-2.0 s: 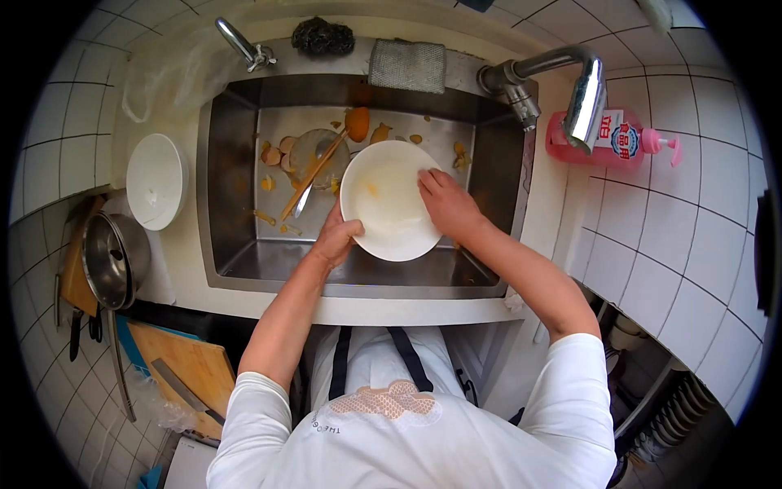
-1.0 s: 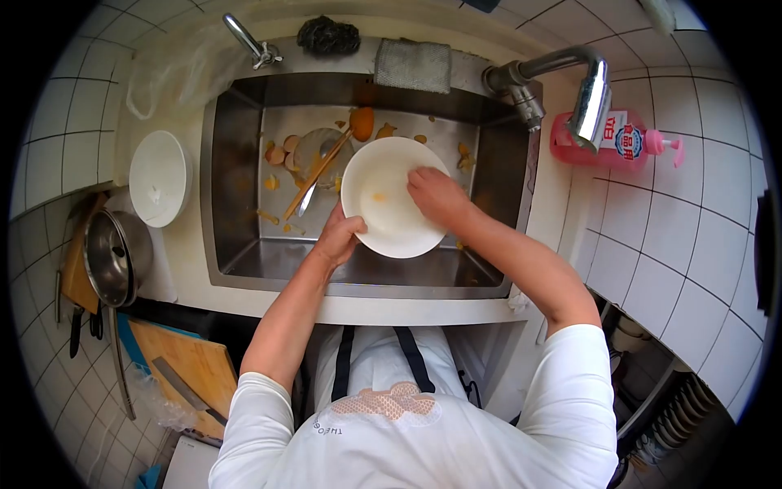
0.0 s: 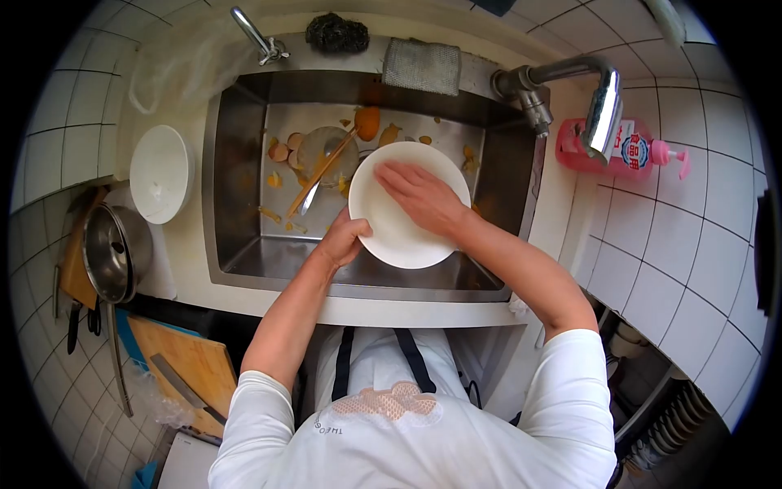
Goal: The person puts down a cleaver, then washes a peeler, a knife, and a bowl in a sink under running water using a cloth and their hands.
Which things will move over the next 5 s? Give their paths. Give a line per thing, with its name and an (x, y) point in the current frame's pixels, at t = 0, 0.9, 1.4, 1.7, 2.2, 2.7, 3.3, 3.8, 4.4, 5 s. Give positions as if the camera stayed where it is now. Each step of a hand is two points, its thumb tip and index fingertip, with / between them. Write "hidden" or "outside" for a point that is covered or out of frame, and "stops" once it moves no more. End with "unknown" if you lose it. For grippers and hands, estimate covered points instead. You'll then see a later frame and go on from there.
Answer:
large white bowl: (409, 204) (406, 197) (397, 188) (396, 183) (402, 188) (408, 192) (423, 227) (414, 213) (415, 184) (417, 200)
left hand: (368, 231)/(381, 201) (368, 226)/(376, 194) (368, 222)/(369, 180) (366, 217)/(364, 182) (350, 185)/(371, 186) (348, 188)/(374, 186) (381, 200)/(401, 206) (382, 206)/(392, 209) (388, 194)/(385, 175) (435, 172)/(382, 142)
right hand: (404, 198)/(387, 179) (389, 215)/(384, 202) (429, 199)/(425, 181) (367, 240)/(367, 220) (348, 227)/(363, 188) (360, 207)/(359, 178) (398, 206)/(385, 178) (443, 212)/(439, 201) (444, 189)/(446, 175) (412, 227)/(401, 220)

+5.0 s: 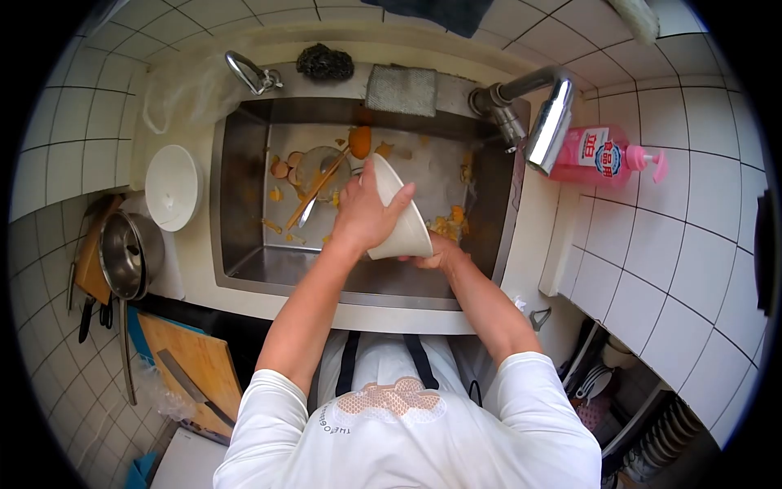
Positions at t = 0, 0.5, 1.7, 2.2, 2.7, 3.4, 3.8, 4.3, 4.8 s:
large white bowl: (398, 214) (376, 212) (417, 203) (420, 191) (424, 190) (425, 200) (421, 194) (425, 202) (419, 208)
gray dishcloth: (402, 90) (402, 90) hidden (529, 141) (521, 161) (453, 193) (452, 180) (447, 168) (429, 168)
metal faucet handle: (512, 133) (512, 133) (510, 156) (510, 158) hidden hidden hidden hidden hidden
left hand: (408, 190)/(364, 162) (345, 241)/(351, 212) (390, 246)/(388, 199) (396, 234)/(389, 186) (399, 232)/(391, 184) (401, 243)/(390, 187) (388, 237)/(389, 185) (389, 237)/(396, 195) (384, 242)/(391, 209)
right hand: (396, 239)/(388, 233) (411, 214)/(412, 187) (512, 138)/(514, 138) (512, 142)/(514, 141) (521, 149)/(520, 148) (445, 191)/(444, 184) (448, 180)/(447, 171) (444, 178)/(441, 164) (431, 171)/(436, 154)

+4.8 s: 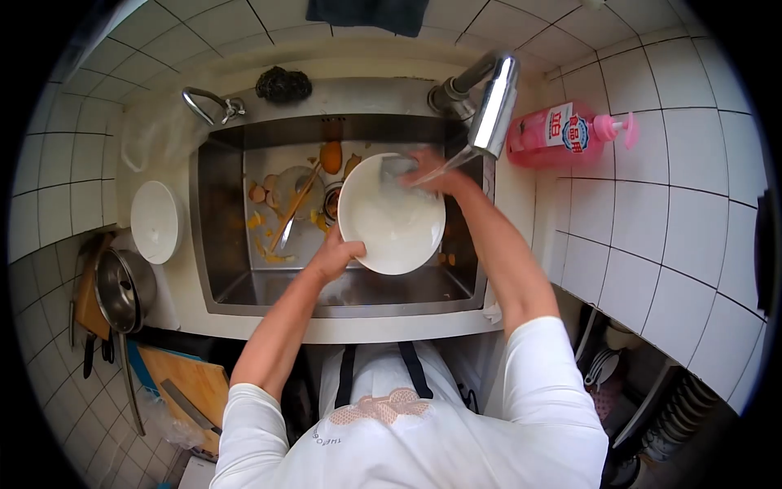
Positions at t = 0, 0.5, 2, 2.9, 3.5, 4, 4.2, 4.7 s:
large white bowl: (391, 214) (399, 237) (373, 226) (379, 244) (384, 239) (391, 231) (388, 235) (384, 241)
gray dishcloth: (400, 174) (401, 193) (351, 171) (347, 205) (351, 200) (370, 193) (349, 200) (353, 200)
left hand: (360, 252)/(364, 219) (359, 257)/(373, 227) (337, 250)/(352, 231) (341, 220)/(358, 218) (344, 226)/(364, 221) (354, 229)/(372, 221) (344, 236)/(365, 221) (345, 227)/(362, 221)
right hand: (401, 176)/(404, 159) (403, 207)/(394, 182) (359, 186)/(346, 165) (333, 202)/(334, 188) (339, 205)/(339, 186) (356, 191)/(362, 177) (338, 210)/(343, 191) (340, 209)/(351, 192)

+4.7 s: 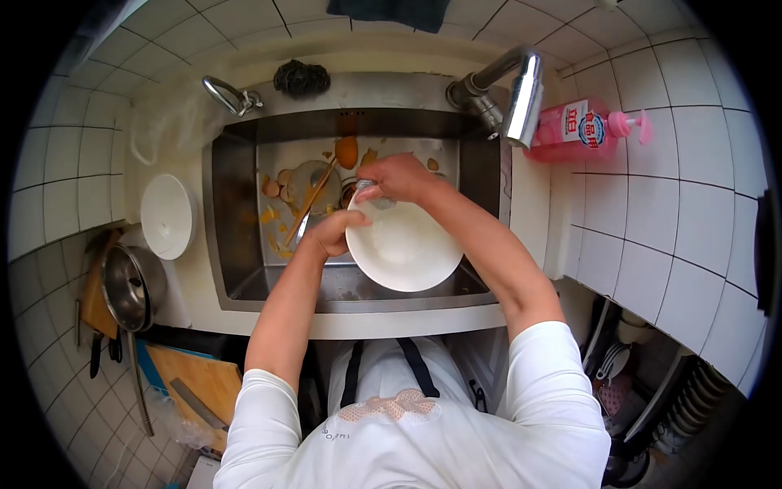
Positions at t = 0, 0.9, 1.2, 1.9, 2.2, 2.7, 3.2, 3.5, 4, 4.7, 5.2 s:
large white bowl: (404, 235) (394, 212) (387, 207) (390, 211) (398, 216) (393, 215) (385, 211) (388, 217) (380, 211) (393, 213) (392, 212)
gray dishcloth: (374, 193) (426, 197) (425, 189) (387, 154) (383, 208) (365, 225) (403, 174) (395, 175) (406, 178) (387, 168) (401, 171)
left hand: (366, 221)/(382, 215) (365, 231)/(374, 212) (357, 232)/(365, 214) (361, 237)/(373, 221) (363, 241)/(374, 226) (362, 240)/(370, 225) (357, 241)/(364, 217) (337, 205)/(358, 204) (342, 224)/(354, 205) (353, 233)/(368, 218) (359, 237)/(366, 213)
right hand: (361, 202)/(371, 186) (420, 193)/(435, 187) (416, 197)/(433, 162) (388, 179)/(375, 167) (384, 230)/(376, 231) (369, 237)/(362, 226) (397, 176)/(398, 156) (386, 177)/(384, 157) (397, 178)/(407, 159) (375, 180)/(374, 152) (389, 176)/(399, 154)

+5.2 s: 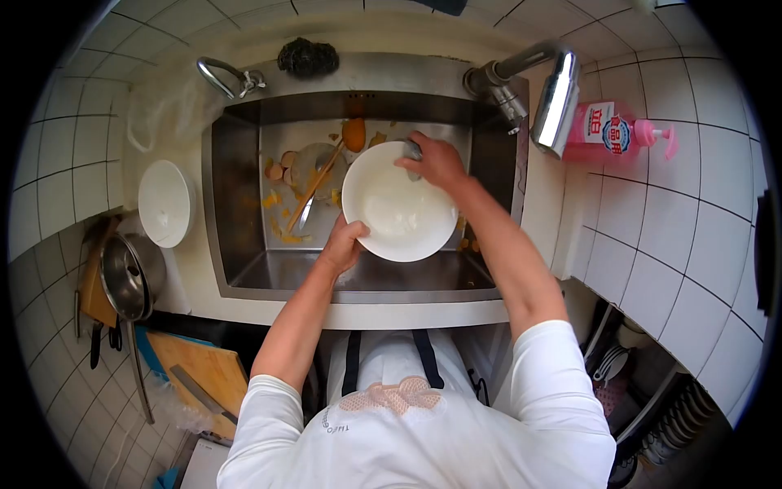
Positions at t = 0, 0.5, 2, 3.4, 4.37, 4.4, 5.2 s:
gray dishcloth: (412, 159) (384, 161) (424, 163) (396, 185) (420, 155) stops
left hand: (366, 228)/(373, 202) (357, 191)/(375, 192) (366, 223)/(376, 195) (365, 230)/(370, 201) (373, 236)/(372, 202) (374, 234)/(370, 200) (371, 198)/(385, 197)
right hand: (400, 163)/(411, 141) (375, 176)/(368, 153) (409, 166)/(422, 147) (404, 197)/(399, 181) (414, 152)/(417, 135) (421, 150)/(427, 134) (416, 158)/(414, 142)

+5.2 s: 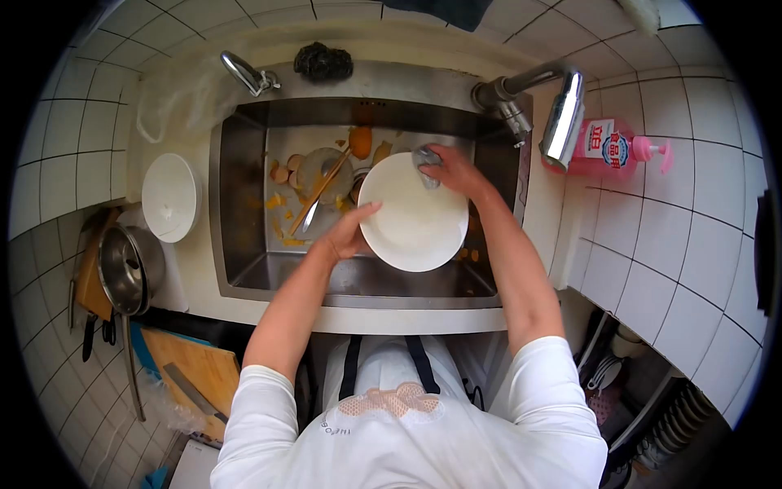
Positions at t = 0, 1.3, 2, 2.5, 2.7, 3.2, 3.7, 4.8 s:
large white bowl: (413, 211) (405, 210) (396, 208) (406, 203) (402, 196) (372, 193) (393, 201) (387, 191)
gray dishcloth: (426, 166) (397, 193) (433, 196) (379, 199) (362, 197) (418, 171) (340, 168) (375, 235)
left hand: (379, 203)/(391, 203) (368, 225)/(379, 208) (364, 230)/(374, 210) (359, 204)/(377, 200) (344, 199)/(371, 196) (336, 202)/(349, 190) (346, 203)/(367, 197) (333, 201)/(355, 190)
right hand: (423, 168)/(420, 152) (409, 208)/(401, 189) (442, 198)/(436, 187) (378, 201)/(377, 195) (362, 202)/(370, 183) (430, 189)/(423, 179) (354, 190)/(345, 172) (384, 233)/(380, 221)

